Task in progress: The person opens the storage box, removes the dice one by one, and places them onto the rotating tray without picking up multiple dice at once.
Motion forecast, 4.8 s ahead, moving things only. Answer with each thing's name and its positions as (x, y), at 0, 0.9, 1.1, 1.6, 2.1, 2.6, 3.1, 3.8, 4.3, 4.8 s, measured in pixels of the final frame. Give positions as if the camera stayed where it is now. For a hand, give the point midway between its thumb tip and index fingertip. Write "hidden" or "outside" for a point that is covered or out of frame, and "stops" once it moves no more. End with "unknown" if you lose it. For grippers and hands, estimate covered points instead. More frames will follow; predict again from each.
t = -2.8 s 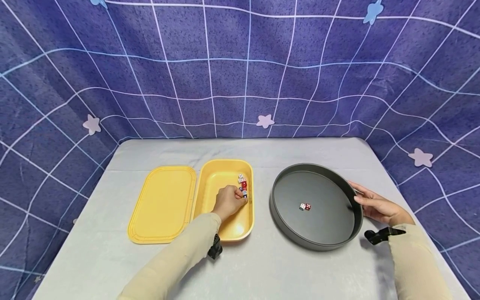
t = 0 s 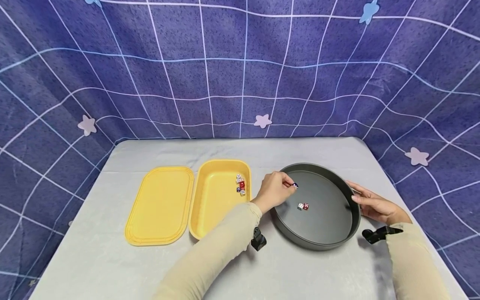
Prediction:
blue die: (295, 185) (298, 197) (298, 197) (296, 200) stops
left hand: (290, 187) (292, 198) (292, 198) (293, 190) (285, 178) (251, 171) (233, 186) (233, 191) stops

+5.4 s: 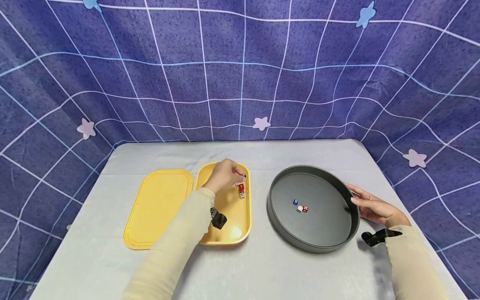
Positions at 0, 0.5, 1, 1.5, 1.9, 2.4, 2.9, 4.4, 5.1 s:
blue die: (244, 175) (270, 174) (293, 189) (297, 202) (296, 203) (295, 201) (314, 202) stops
left hand: (238, 178) (266, 177) (288, 192) (291, 204) (291, 206) (292, 204) (290, 187) (232, 178) (231, 185)

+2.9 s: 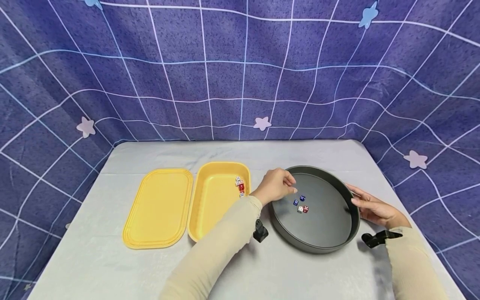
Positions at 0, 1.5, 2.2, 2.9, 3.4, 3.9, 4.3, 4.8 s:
white die: (237, 182) (237, 182) (237, 183) (237, 182) (231, 181) (241, 170) (268, 169) (298, 180)
left hand: (291, 188) (232, 177) (232, 185) (232, 185) (226, 184) (234, 172) (263, 170) (292, 181)

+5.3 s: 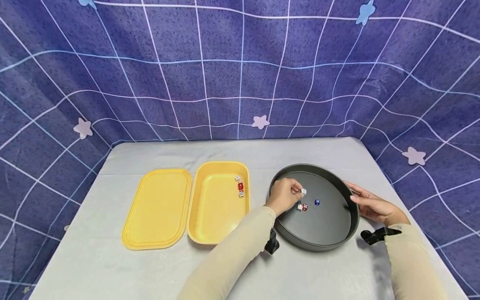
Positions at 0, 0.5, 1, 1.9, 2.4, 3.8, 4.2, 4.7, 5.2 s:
white die: (304, 192) (303, 195) (300, 201) stops
left hand: (298, 193) (297, 196) (297, 193) (265, 166) (236, 168) (231, 180) (232, 180) (230, 180) (224, 180)

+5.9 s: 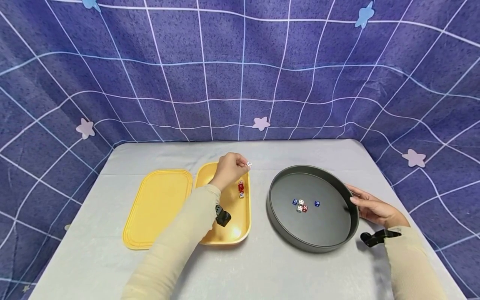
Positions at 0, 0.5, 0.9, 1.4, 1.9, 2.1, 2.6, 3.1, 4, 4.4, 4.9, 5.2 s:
white die: (249, 165) (283, 173) (297, 191) (295, 202) (290, 205) stops
left hand: (244, 167) (278, 175) (290, 193) (289, 203) (288, 199) (286, 190) (271, 174) (247, 170) (233, 183) stops

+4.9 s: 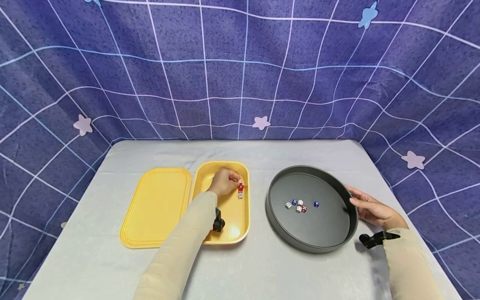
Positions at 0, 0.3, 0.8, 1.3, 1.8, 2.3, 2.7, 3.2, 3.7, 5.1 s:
white die with red pips: (240, 181) (240, 181) (237, 180) (232, 175) (257, 167) (292, 183) (298, 202) (297, 210) (296, 209) (293, 209)
left hand: (234, 182) (234, 182) (231, 183) (227, 177) (251, 168) (285, 185) (292, 204) (290, 211) (291, 206) (233, 179)

